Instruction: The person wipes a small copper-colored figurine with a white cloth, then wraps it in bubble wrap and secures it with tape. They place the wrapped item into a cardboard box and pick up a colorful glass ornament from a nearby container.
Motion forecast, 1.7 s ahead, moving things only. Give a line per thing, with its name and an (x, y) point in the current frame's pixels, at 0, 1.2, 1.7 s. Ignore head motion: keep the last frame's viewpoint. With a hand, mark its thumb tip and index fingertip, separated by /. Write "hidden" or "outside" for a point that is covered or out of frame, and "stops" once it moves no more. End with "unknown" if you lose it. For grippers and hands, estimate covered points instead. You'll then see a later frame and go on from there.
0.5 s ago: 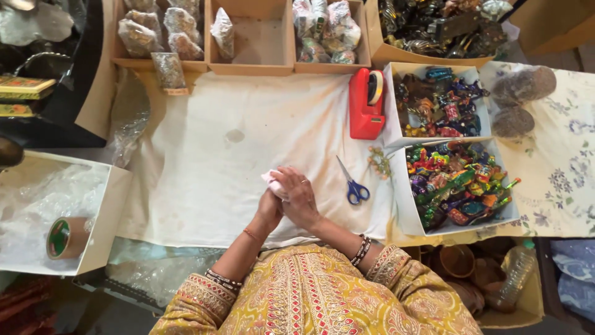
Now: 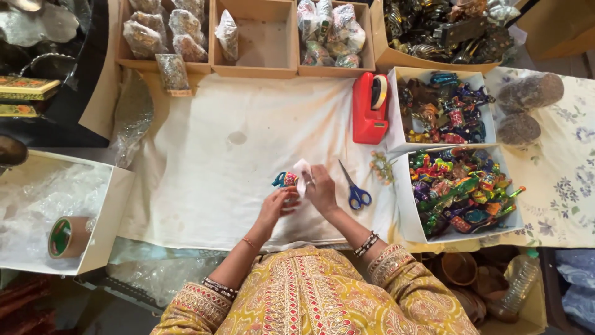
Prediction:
white cloth: (302, 174) (279, 171) (278, 180)
small colorful painted figurine: (286, 181) (281, 195) (288, 210)
left hand: (283, 190)/(294, 190) (275, 186)/(282, 184) (270, 184)/(288, 192)
right hand: (300, 177)/(303, 174) (284, 172)/(286, 175) (283, 182)/(276, 174)

